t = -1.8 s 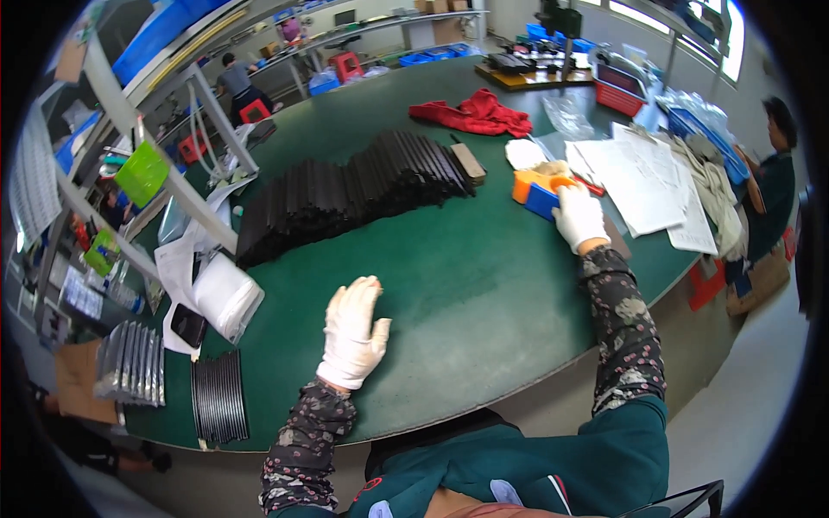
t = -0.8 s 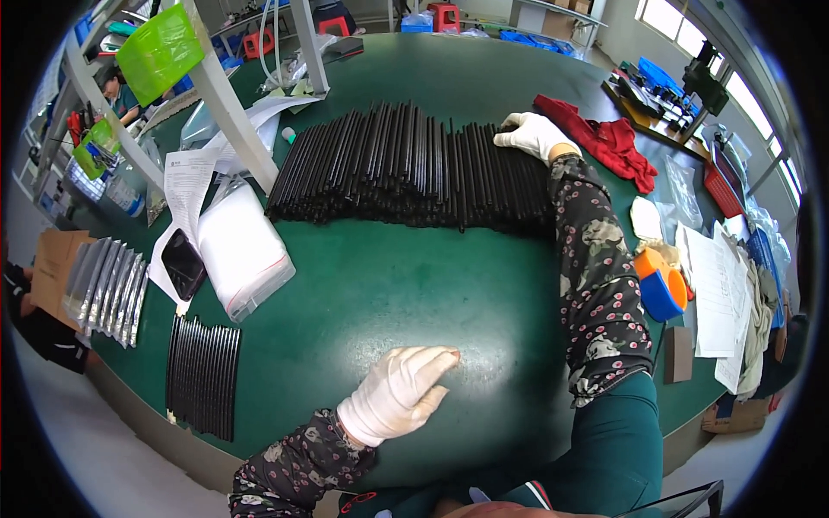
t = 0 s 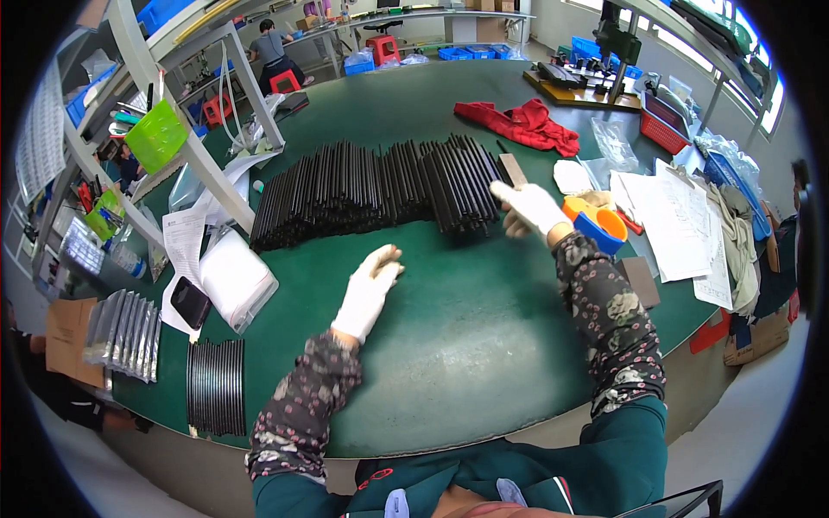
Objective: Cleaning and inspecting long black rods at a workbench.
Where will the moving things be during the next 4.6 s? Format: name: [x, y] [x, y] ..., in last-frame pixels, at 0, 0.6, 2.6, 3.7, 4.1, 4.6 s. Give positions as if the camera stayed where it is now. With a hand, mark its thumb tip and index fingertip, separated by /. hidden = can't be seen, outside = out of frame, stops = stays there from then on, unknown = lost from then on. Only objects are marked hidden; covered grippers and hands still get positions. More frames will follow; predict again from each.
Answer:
bunch of long black rods: [461, 185] [465, 210] [466, 372] [490, 370] [479, 371] [474, 375]
left hand: [392, 265]/[392, 247] [460, 215]/[474, 226] [460, 426]/[484, 370] [526, 405]/[536, 327] [448, 441]/[466, 380] [439, 436]/[454, 381]
right hand: [487, 184]/[500, 208] [468, 218]/[463, 226] [575, 320]/[582, 327] [559, 435]/[573, 362] [571, 411]/[581, 342] [625, 372]/[604, 323]

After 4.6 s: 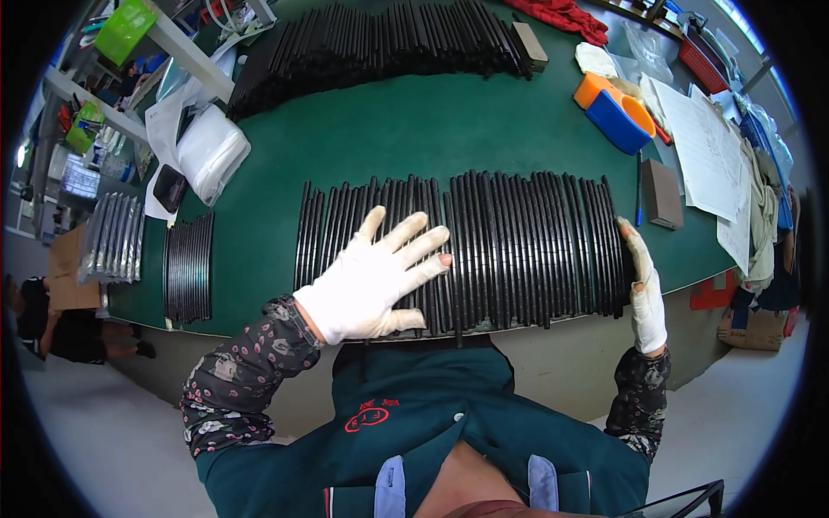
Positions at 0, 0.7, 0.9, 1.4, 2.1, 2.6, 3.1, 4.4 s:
bunch of long black rods: [464, 253] [440, 252] [449, 252] [450, 251] [436, 233] [441, 240] [426, 239] [414, 254]
left hand: [417, 323]/[441, 257] [333, 300]/[335, 239] [345, 306]/[353, 246] [351, 307]/[362, 245] [324, 294]/[315, 237] [350, 306]/[329, 244] [317, 308]/[296, 246] [347, 370]/[339, 293]
right hand: [641, 291]/[622, 227] [424, 349]/[431, 262] [403, 351]/[411, 259] [438, 346]/[455, 255] [356, 325]/[322, 253] [358, 325]/[336, 244] [342, 329]/[307, 259] [324, 146]/[314, 151]

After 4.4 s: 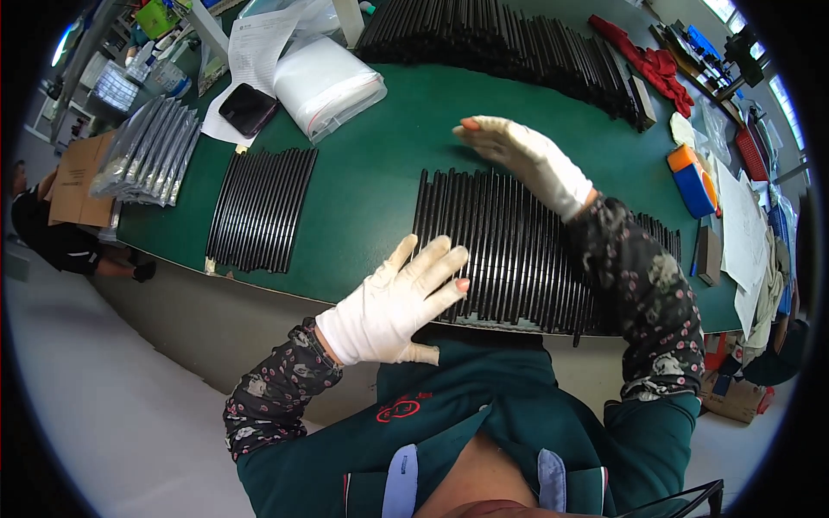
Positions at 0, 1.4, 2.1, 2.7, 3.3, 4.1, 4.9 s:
beige wiping rag: [702, 163] [702, 163] [702, 163] [702, 163] [696, 163] [690, 119] [498, 228]
left hand: [437, 359]/[469, 276] [483, 353]/[518, 297] [451, 349]/[489, 293] [454, 351]/[489, 293] [475, 355]/[494, 299] [491, 343]/[512, 293] [464, 297]/[456, 233]
right hand: [504, 127]/[462, 125] [551, 144]/[499, 139] [519, 302]/[522, 228] [522, 228]/[527, 179] [700, 156]/[698, 159] [728, 162]/[700, 126] [539, 223]/[547, 210]

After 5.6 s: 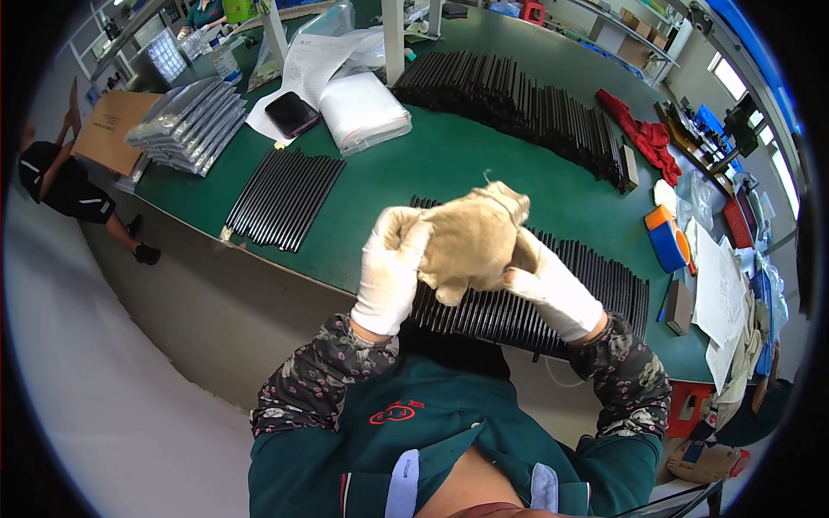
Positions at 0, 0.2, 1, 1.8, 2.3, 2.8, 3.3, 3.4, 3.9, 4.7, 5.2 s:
bunch of long black rods: [518, 295] [518, 295] [518, 295] [518, 295] [518, 295] [518, 295] [518, 295] [518, 295] [518, 295] [518, 295] [496, 287]
beige wiping rag: [471, 241] [485, 238] [502, 260] [456, 235] [432, 191] [381, 289] [411, 182] [377, 268] [421, 187] [488, 181] [490, 183]
left hand: [421, 220]/[423, 218] [432, 238]/[430, 218] [467, 294]/[486, 291] [427, 349]/[443, 318] [442, 335]/[448, 320] [440, 326]/[440, 315] [445, 334]/[443, 323] [439, 336]/[439, 324] [438, 337]/[446, 324] [433, 353]/[447, 319] [414, 365]/[451, 320]
right hand: [506, 273]/[486, 216] [502, 252]/[496, 210] [510, 247]/[484, 217] [467, 256]/[468, 236] [435, 214]/[432, 196] [405, 276]/[395, 266] [418, 205]/[414, 193] [407, 249]/[398, 235] [430, 221]/[420, 200] [486, 176]/[486, 171] [489, 175]/[492, 169]

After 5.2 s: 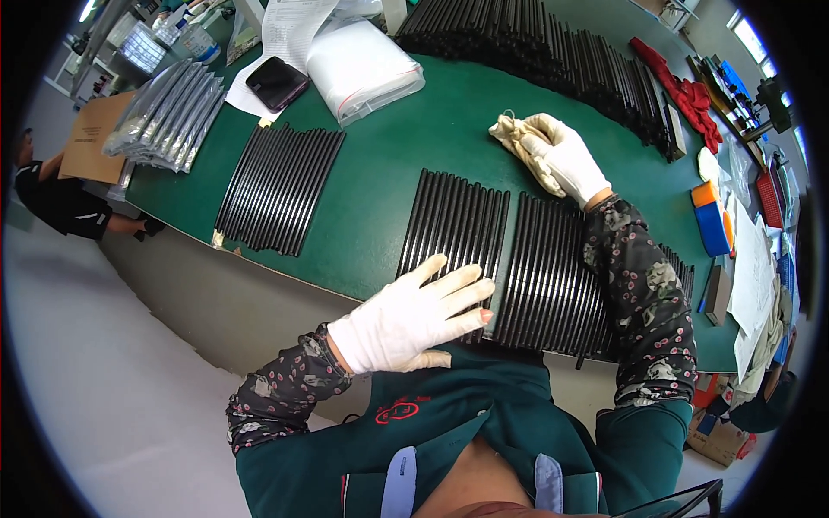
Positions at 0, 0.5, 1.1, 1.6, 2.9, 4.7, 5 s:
beige wiping rag: [522, 146] [443, 202] [390, 283] [439, 142] [421, 301] [582, 177] [469, 284]
left hand: [444, 365]/[484, 317] [446, 366]/[491, 335] [443, 371]/[486, 338] [442, 370]/[488, 338] [425, 371]/[472, 339] [497, 382]/[541, 331] [477, 393]/[526, 351]
right hand: [520, 136]/[521, 128] [464, 216]/[450, 200] [413, 242]/[404, 235] [436, 185]/[428, 172] [452, 281]/[436, 266] [584, 162]/[585, 153] [490, 275]/[484, 262]

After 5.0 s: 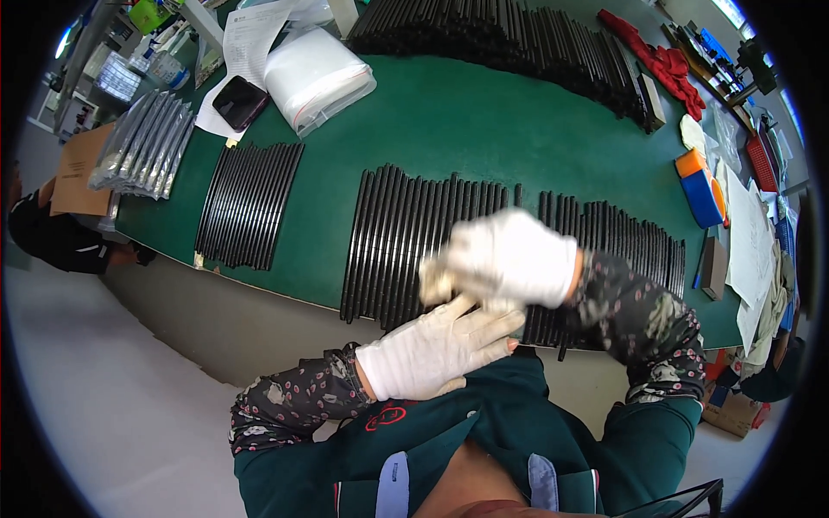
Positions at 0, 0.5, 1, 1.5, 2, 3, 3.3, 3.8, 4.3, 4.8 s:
beige wiping rag: [440, 280] [458, 143] [494, 103] [487, 170] [431, 297] [490, 130] [493, 126] [497, 120] [476, 153] [542, 162]
single long black rod: hidden [456, 215] [467, 161] [459, 231] [462, 215] [462, 215] [434, 127] [447, 119] [449, 243] [442, 226]
left hand: [463, 388]/[509, 344] [466, 385]/[513, 344] [468, 385]/[514, 342] [468, 382]/[512, 338] [454, 379]/[496, 331] [457, 372]/[496, 326] [459, 374]/[500, 328] [463, 373]/[501, 327] [469, 359]/[502, 330] [444, 362]/[465, 290]
right hand: [461, 268]/[454, 256] [449, 173]/[451, 169] [489, 86]/[483, 78] [471, 150]/[464, 151] [453, 270]/[441, 262] [492, 113]/[474, 98] [494, 116]/[429, 85] [504, 117]/[484, 101] [478, 191]/[470, 183] [537, 151]/[528, 120]

